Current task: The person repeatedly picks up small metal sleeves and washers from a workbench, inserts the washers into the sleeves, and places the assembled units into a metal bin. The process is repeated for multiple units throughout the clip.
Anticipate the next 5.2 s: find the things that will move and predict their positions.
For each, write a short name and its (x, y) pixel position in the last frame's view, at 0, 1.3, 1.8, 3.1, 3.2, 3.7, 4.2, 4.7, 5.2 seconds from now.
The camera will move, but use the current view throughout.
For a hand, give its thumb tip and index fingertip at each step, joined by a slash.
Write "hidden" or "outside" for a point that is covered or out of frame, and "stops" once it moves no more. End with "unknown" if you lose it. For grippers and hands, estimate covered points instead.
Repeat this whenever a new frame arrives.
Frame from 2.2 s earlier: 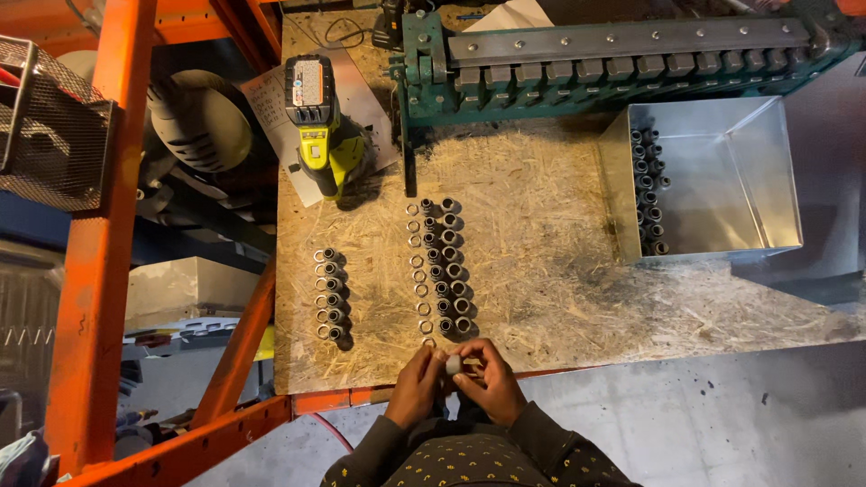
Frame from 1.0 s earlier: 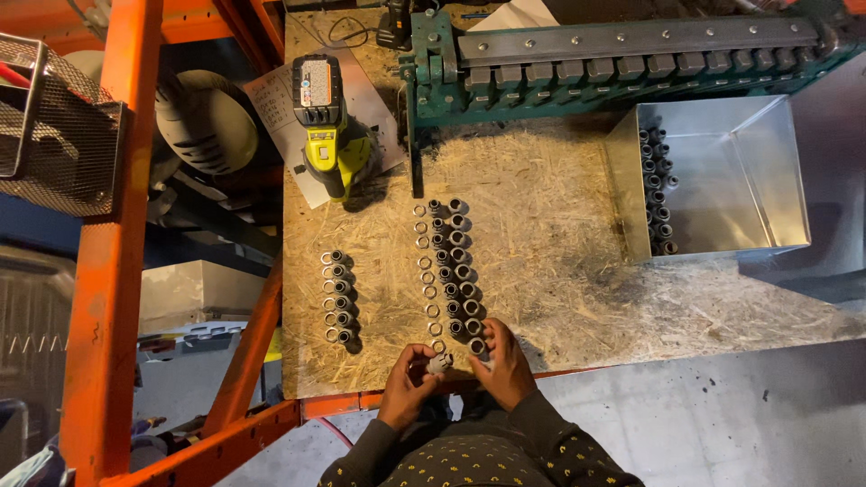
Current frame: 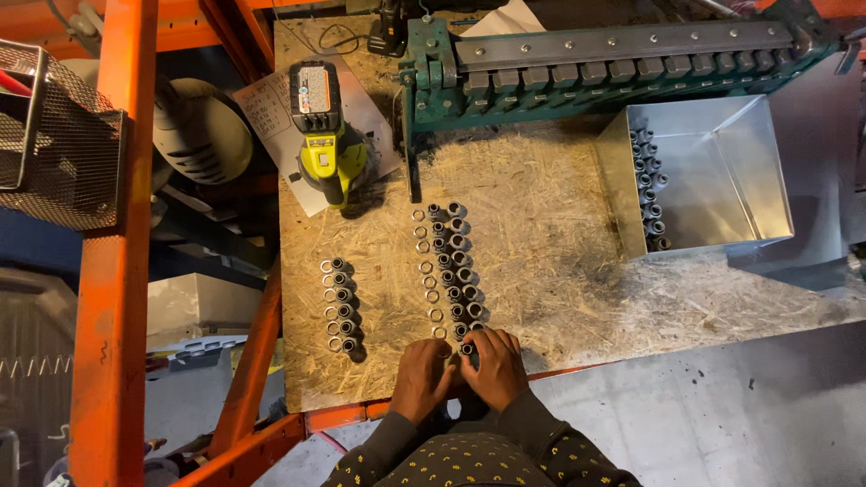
thin metal lock ring: hidden hidden hidden (611, 315) (611, 316) (605, 316) (584, 327) (560, 313) (543, 295)
threaded metal fitting body: hidden hidden (654, 191) (614, 313) (614, 314) (607, 314) (586, 326) (563, 311) (547, 294)
grey metal cap nut: hidden hidden (658, 193) (620, 310) (619, 311) (613, 312) (593, 322) (569, 307) (554, 292)
left hand: (450, 364)/(448, 352) (543, 318)/(547, 309) (572, 322)/(575, 315) (620, 327)/(622, 311) (616, 327)/(617, 314) (613, 325)/(609, 311) (590, 328)/(580, 320) (563, 322)/(562, 305) (544, 303)/(546, 285)
right hand: (466, 359)/(467, 346) (635, 265)/(637, 259) (643, 188)/(653, 182) (614, 309)/(600, 318) (614, 311)/(595, 319) (609, 316)/(586, 315) (592, 321)/(571, 322) (570, 313)/(553, 305) (554, 301)/(544, 287)

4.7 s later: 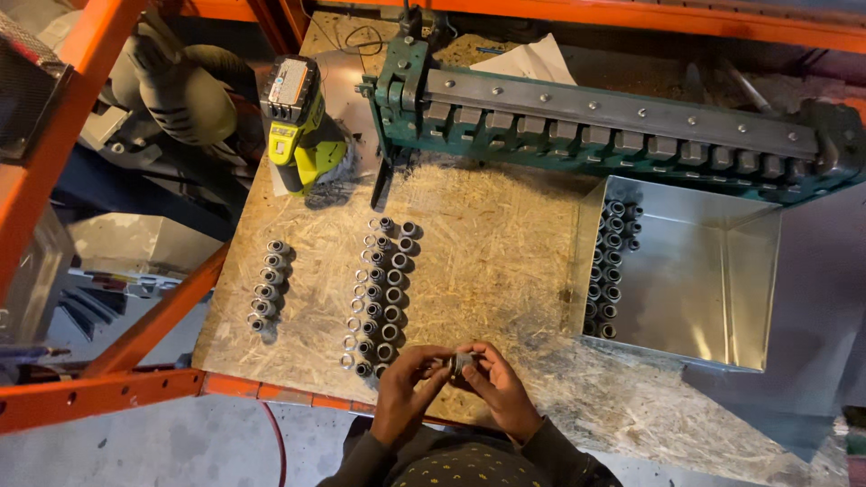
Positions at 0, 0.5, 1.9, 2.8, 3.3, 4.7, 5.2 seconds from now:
thin metal lock ring: (453, 364) (442, 337) (439, 260) (430, 241) (425, 231) stops
threaded metal fitting body: (457, 363) (449, 340) (455, 282) (456, 288) (463, 283) (436, 290) (436, 288)
grey metal cap nut: (465, 361) (457, 340) (464, 286) (462, 290) (469, 286) (445, 290) (444, 289)
left hand: (447, 374)/(453, 356) (440, 348)/(446, 331) (444, 255)/(443, 258) (445, 275)/(442, 248) (448, 277)/(450, 246) (430, 283)/(427, 276) (431, 285)/(427, 259)
right hand: (467, 367)/(459, 353) (454, 349)/(456, 332) (459, 296)/(472, 282) (457, 296)/(467, 283) (463, 291)/(471, 281) (449, 290)/(440, 291) (454, 285)/(446, 289)

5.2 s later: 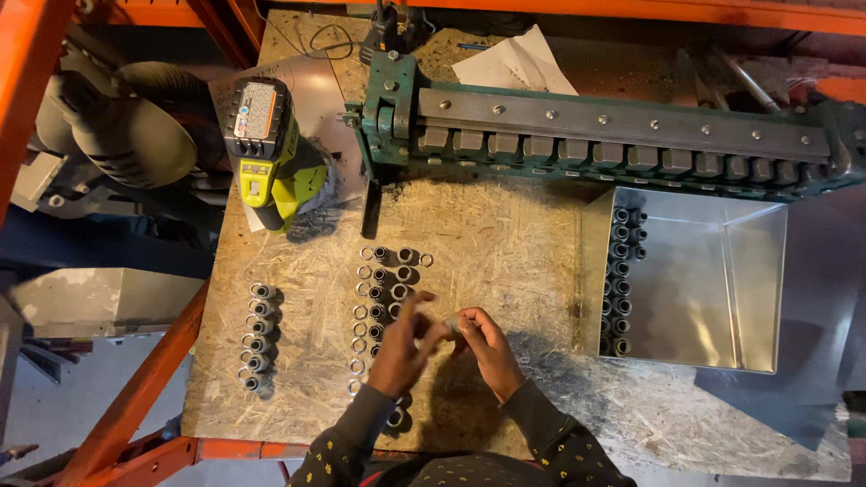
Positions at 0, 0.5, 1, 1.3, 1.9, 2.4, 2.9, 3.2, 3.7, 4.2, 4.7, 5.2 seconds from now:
threaded metal fitting body: (448, 326) (449, 329) (442, 327) (441, 323) (442, 322) (442, 315) (438, 299) (445, 282) (445, 258) stops
grey metal cap nut: (457, 326) (457, 329) (456, 325) (450, 323) (452, 322) (454, 314) (479, 307) (465, 284) (474, 295) (482, 306) (466, 261) (464, 260)
left hand: (445, 328)/(437, 298) (456, 340)/(447, 307) (449, 329)/(443, 302) (434, 319)/(446, 318) (437, 311)/(441, 319) (443, 317)/(446, 305) (425, 300)/(426, 298) (436, 290)/(437, 280) (447, 320)/(445, 312) (449, 334)/(448, 327) (450, 347)/(451, 349) (459, 356)/(461, 355)
right hand: (466, 320)/(456, 320) (460, 322)/(450, 324) (463, 320)/(453, 318) (453, 327)/(449, 320) (456, 328)/(452, 310) (469, 321)/(461, 305) (470, 313)/(474, 282) (449, 294)/(454, 277) (446, 272)/(450, 255) (474, 319)/(477, 287) (458, 273)/(463, 250) (462, 286)/(478, 246)

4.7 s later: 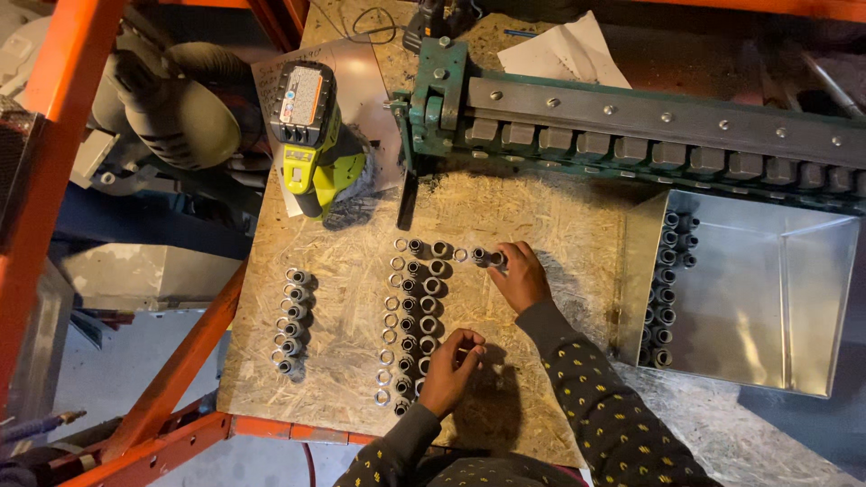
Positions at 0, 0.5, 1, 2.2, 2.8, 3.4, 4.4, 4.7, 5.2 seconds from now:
thin metal lock ring: hidden hidden hidden (548, 376) (534, 392) (544, 386) (545, 409) stops
threaded metal fitting body: hidden hidden hidden (554, 375) (539, 390) (548, 384) (549, 409) stops
grey metal cap nut: hidden hidden hidden (564, 378) (549, 390) (557, 383) (560, 408) stops
left hand: (479, 346)/(481, 347) (488, 355)/(490, 355) (500, 373)/(504, 373) (557, 392)/(557, 378) (539, 404)/(535, 392) (546, 400)/(546, 393) (554, 436)/(549, 422) (544, 417)/(531, 435) (557, 430)/(545, 407)
right hand: (489, 269)/(495, 246) (493, 284)/(512, 243) (678, 299)/(693, 285) (556, 381)/(540, 362) (543, 396)/(528, 373) (546, 393)/(533, 369) (547, 415)/(534, 391) stops

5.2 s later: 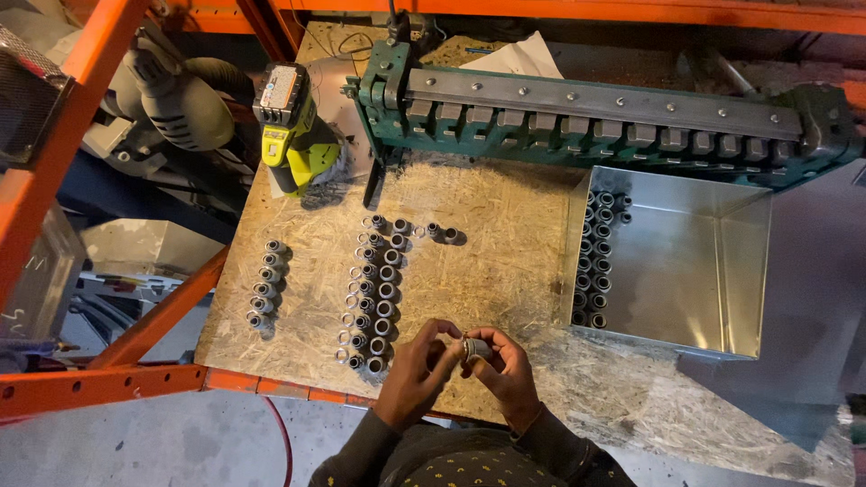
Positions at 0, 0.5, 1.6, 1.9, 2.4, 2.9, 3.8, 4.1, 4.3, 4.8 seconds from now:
thin metal lock ring: (464, 349) (467, 351) (465, 351) (460, 356) (461, 347) (458, 338) (408, 247) (420, 259) (428, 267) (424, 257)
threaded metal fitting body: (470, 349) (471, 351) (469, 351) (464, 357) (466, 348) (465, 339) (460, 326) (459, 323) (454, 324) (459, 317)
grey metal cap nut: (479, 349) (482, 351) (481, 352) (476, 356) (476, 348) (477, 339) (471, 327) (471, 325) (466, 324) (470, 318)
left hand: (465, 350)/(459, 333) (463, 362)/(459, 328) (457, 342)/(453, 321) (457, 340)/(455, 318) (461, 346)/(463, 331) (462, 340)/(467, 327) (414, 269)/(416, 272) (421, 296)/(428, 268) (433, 305)/(435, 277) (422, 281)/(427, 254)
right hand: (472, 358)/(468, 339) (471, 361)/(467, 344) (473, 362)/(468, 342) (467, 365)/(464, 347) (471, 358)/(467, 341) (469, 349)/(467, 337) (462, 337)/(465, 318) (463, 335)/(465, 317) (459, 333)/(461, 317) (461, 328)/(465, 311)

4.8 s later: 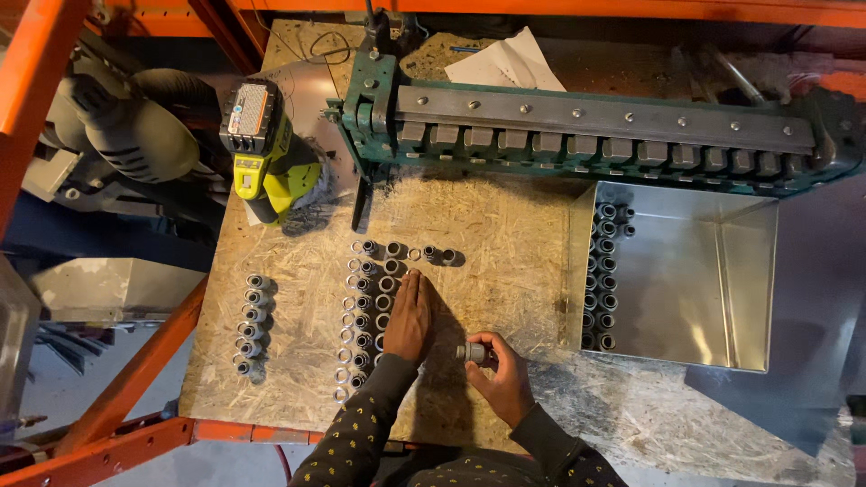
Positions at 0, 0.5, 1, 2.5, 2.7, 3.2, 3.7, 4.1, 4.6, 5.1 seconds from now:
threaded metal fitting body: (463, 352) (467, 343) (445, 341) (421, 343) (413, 342) (401, 351) (404, 338) (401, 322) (430, 272) (428, 272)
grey metal cap nut: (475, 352) (477, 347) (457, 342) (434, 345) (435, 341) (452, 277) (451, 275) (439, 277) stops
left hand: (418, 305)/(422, 277) (454, 327)/(459, 303) (447, 346)/(447, 344) (420, 349)/(426, 339) (398, 333)/(403, 351) (387, 350)/(396, 345) (390, 342)/(403, 332) (390, 330)/(397, 321) (383, 347)/(388, 335) (397, 356)/(399, 350)
right hand: (466, 365)/(468, 343) (470, 353)/(469, 339) (456, 349)/(453, 335) (434, 357)/(437, 337) (434, 349)/(434, 333) (442, 286)/(460, 254) (448, 288)/(466, 265) (412, 330)/(415, 312) (427, 282)/(435, 270) (433, 283)/(446, 269)

